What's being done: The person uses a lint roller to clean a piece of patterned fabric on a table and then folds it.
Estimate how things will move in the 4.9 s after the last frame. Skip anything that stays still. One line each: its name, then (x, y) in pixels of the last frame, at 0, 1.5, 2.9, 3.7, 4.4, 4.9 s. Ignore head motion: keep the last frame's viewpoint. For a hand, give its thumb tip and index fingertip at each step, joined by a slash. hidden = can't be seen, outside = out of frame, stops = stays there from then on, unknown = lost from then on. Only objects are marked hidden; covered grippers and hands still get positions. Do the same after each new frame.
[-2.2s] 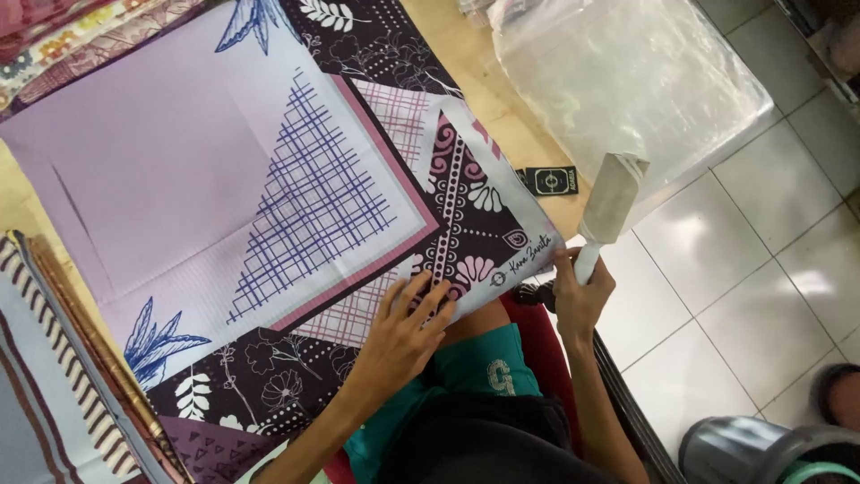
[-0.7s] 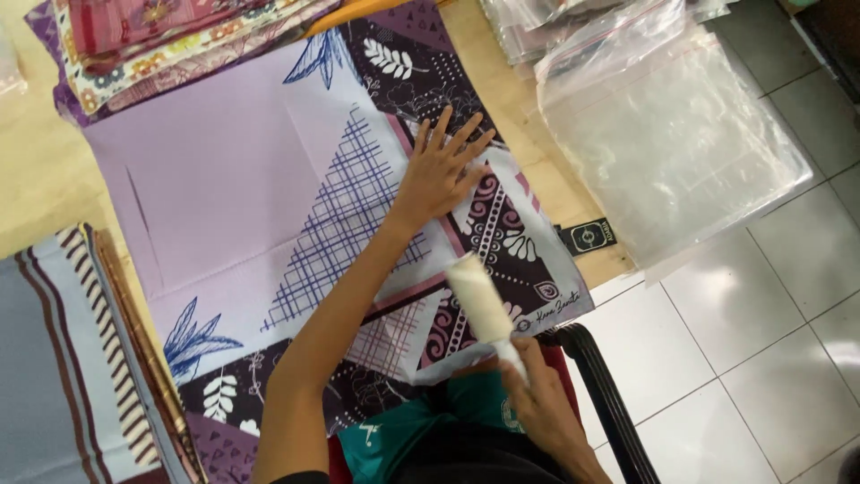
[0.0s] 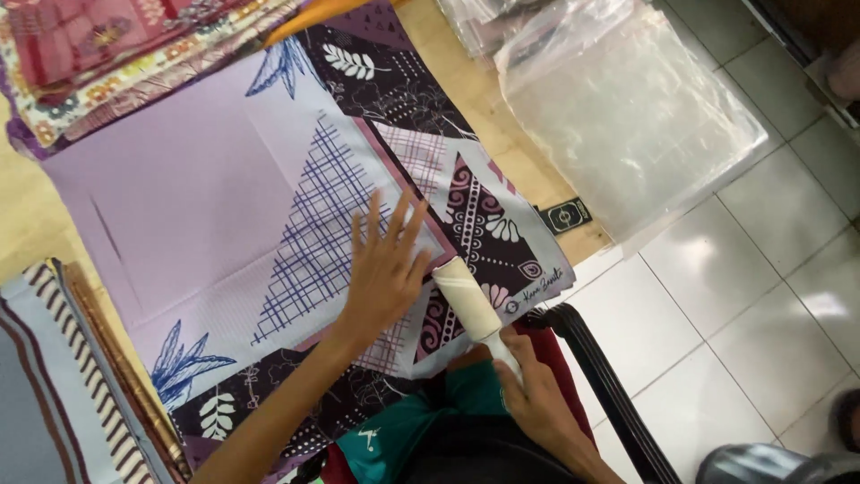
white lint roller: (473, 309) (388, 241) (459, 197) (370, 412) (404, 272) (405, 268)
left hand: (428, 248)/(427, 202) (367, 306)/(305, 229) (317, 274)/(284, 227) (274, 258)/(270, 220) (285, 255)/(276, 218) (350, 217)/(346, 179)
right hand: (496, 363)/(496, 346) (423, 285)/(424, 261) (482, 252)/(489, 226) (416, 395)/(399, 384) (463, 270)/(444, 263) (453, 260)/(437, 254)

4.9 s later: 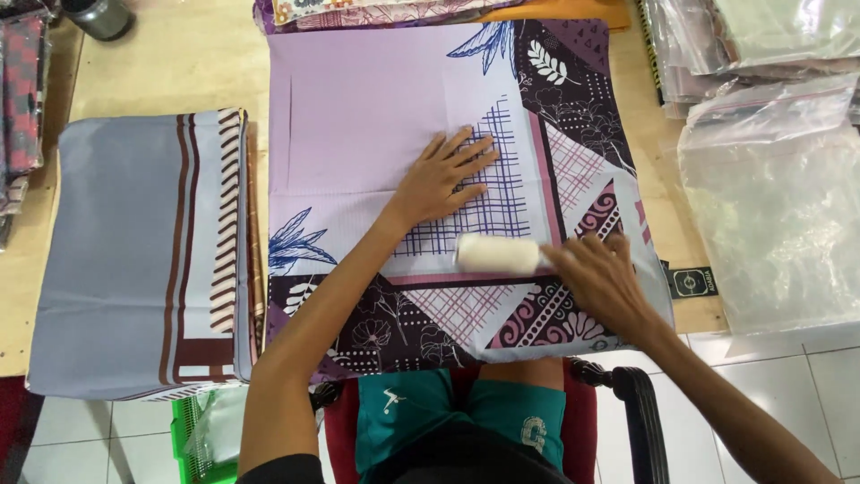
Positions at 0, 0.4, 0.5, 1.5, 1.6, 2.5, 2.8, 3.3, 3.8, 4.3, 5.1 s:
white lint roller: (509, 255) (530, 343) (555, 264) (566, 277) (564, 286) (699, 311) (585, 329) (631, 372) (649, 355) (651, 273) (575, 217)
left hand: (489, 187)/(500, 154) (491, 187)/(501, 152) (493, 188)/(500, 154) (552, 232)/(568, 194) (546, 229)/(564, 195) (551, 235)/(565, 193) (575, 346)/(598, 260) (572, 353)/(593, 263) (566, 352)/(594, 265) (568, 249)/(567, 174) (556, 249)/(540, 167)
right hand: (559, 270)/(546, 257) (584, 342)/(573, 333) (607, 285)/(608, 274) (570, 340)/(583, 320) (566, 346)/(573, 332) (677, 369)/(700, 361) (584, 391)/(598, 378) (601, 413)/(625, 410) (610, 372)/(624, 356) (638, 330)/(643, 321) (583, 267)/(592, 258)

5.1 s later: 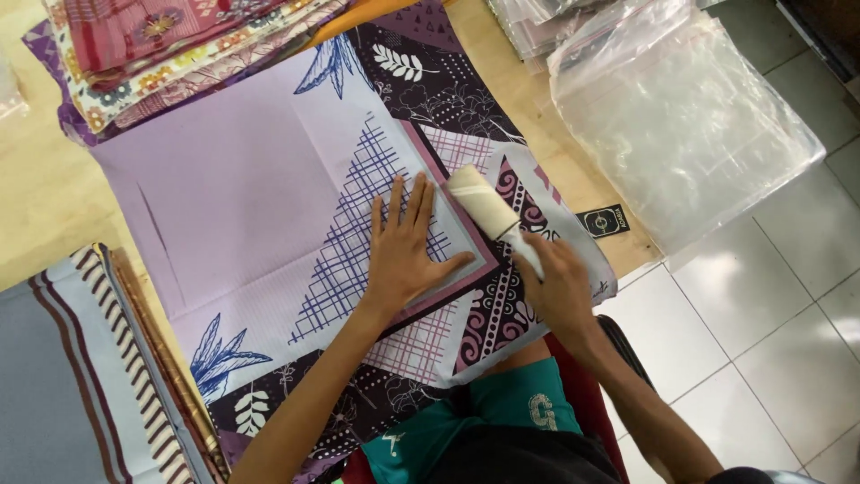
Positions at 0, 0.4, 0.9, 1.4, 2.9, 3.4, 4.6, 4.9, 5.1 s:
white lint roller: (489, 211) (517, 195) (546, 190) (547, 252) (404, 279) (423, 285) (406, 392) (390, 445) (401, 421)
left hand: (480, 258)/(433, 181) (479, 261)/(433, 183) (475, 259)/(432, 180) (518, 312)/(477, 217) (356, 265)/(351, 222) (368, 261)/(372, 219) (386, 247)/(375, 207) (325, 349)/(307, 314) (344, 367)/(305, 321)
right hand: (515, 258)/(521, 244) (535, 250)/(546, 229) (564, 242)/(574, 221) (572, 304)/(572, 285) (457, 286)/(439, 272) (481, 290)/(466, 277) (458, 441)/(446, 415) outside/(438, 460) (440, 469)/(440, 449)

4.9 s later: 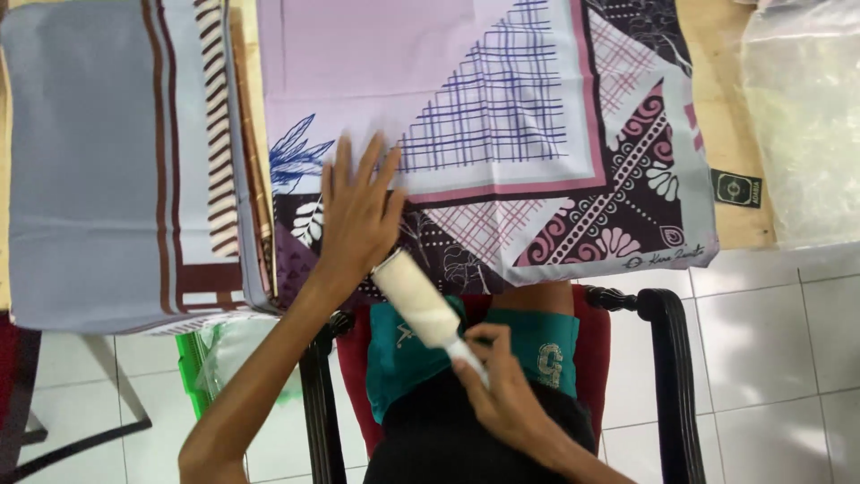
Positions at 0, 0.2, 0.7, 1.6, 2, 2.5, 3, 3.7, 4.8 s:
white lint roller: (425, 309) (448, 289) (659, 245) (587, 231) (688, 224) (711, 249) (691, 273) (393, 297) (433, 287)
left hand: (404, 188)/(399, 147) (419, 211)/(399, 149) (423, 211)/(402, 147) (517, 246)/(511, 181) (516, 248)/(511, 181) (518, 250)/(510, 183) (519, 250)/(513, 183) (373, 235)/(377, 197) (323, 222)/(348, 206)
right hand: (456, 363)/(465, 341) (471, 345)/(476, 330) (642, 308)/(661, 307) (588, 285)/(599, 275) (675, 287)/(690, 272) (690, 304)/(712, 296) (650, 293)/(650, 280) (406, 329)/(409, 322) (423, 313)/(421, 304)

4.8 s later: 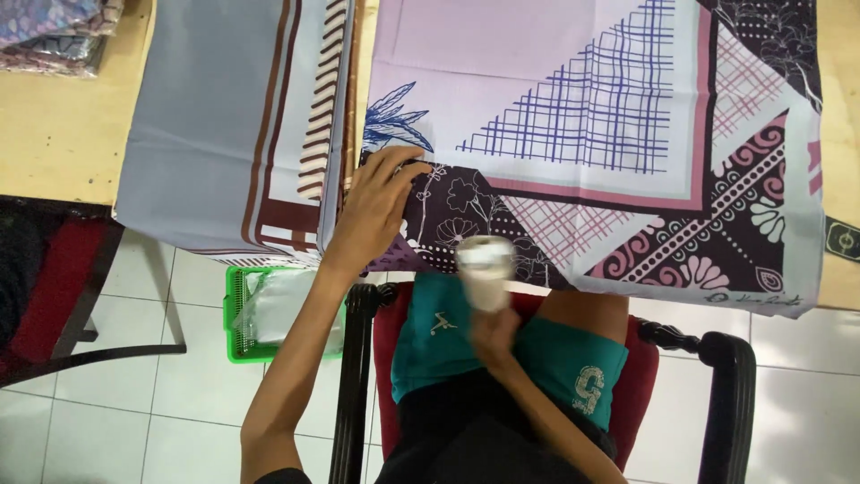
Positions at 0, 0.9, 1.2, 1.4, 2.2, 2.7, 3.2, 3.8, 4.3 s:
white lint roller: (486, 278) (431, 258) (417, 281) (467, 147) (419, 221) (408, 278) (418, 290) (407, 281) (412, 114)
left hand: (407, 183)/(435, 173) (446, 102)/(467, 76) (436, 85)/(458, 60) (423, 27)/(449, 3) (433, 56)/(464, 23) (419, 63)/(464, 23) (422, 62)/(463, 23) (425, 63)/(464, 17) (414, 57)/(460, 18)
right hand: (471, 300)/(470, 293) (467, 319)/(469, 307) (476, 321)/(467, 287) (513, 192)/(511, 164) (465, 225)/(471, 223) (478, 282)/(455, 263) (480, 296)/(464, 273) (467, 283)/(449, 256) (461, 136)/(459, 122)

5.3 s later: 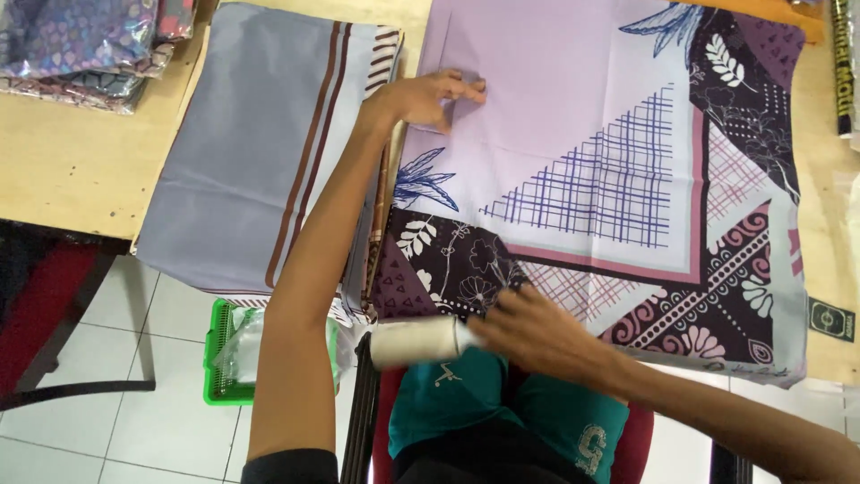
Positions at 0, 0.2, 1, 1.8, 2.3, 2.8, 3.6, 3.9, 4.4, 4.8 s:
white lint roller: (427, 340) (466, 309) (741, 232) (793, 257) (618, 304) (729, 326) (658, 326) (812, 345) (778, 352) (649, 353)
left hand: (440, 135)/(487, 101) (460, 122)/(489, 104) (578, 193)/(586, 149) (588, 210)/(587, 156) (594, 263)/(629, 208) (596, 260)/(628, 203) (595, 262)/(626, 203) (593, 262)/(625, 204) (598, 265)/(631, 206) (634, 346)/(679, 259)
right hand: (497, 348)/(471, 322) (540, 329)/(523, 323) (728, 295)/(741, 278) (772, 320)/(789, 301) (626, 373)/(631, 348) (710, 399)/(736, 381) (660, 402)/(675, 372) (784, 409)/(800, 394) (750, 418)/(769, 403) (649, 424)/(660, 400)

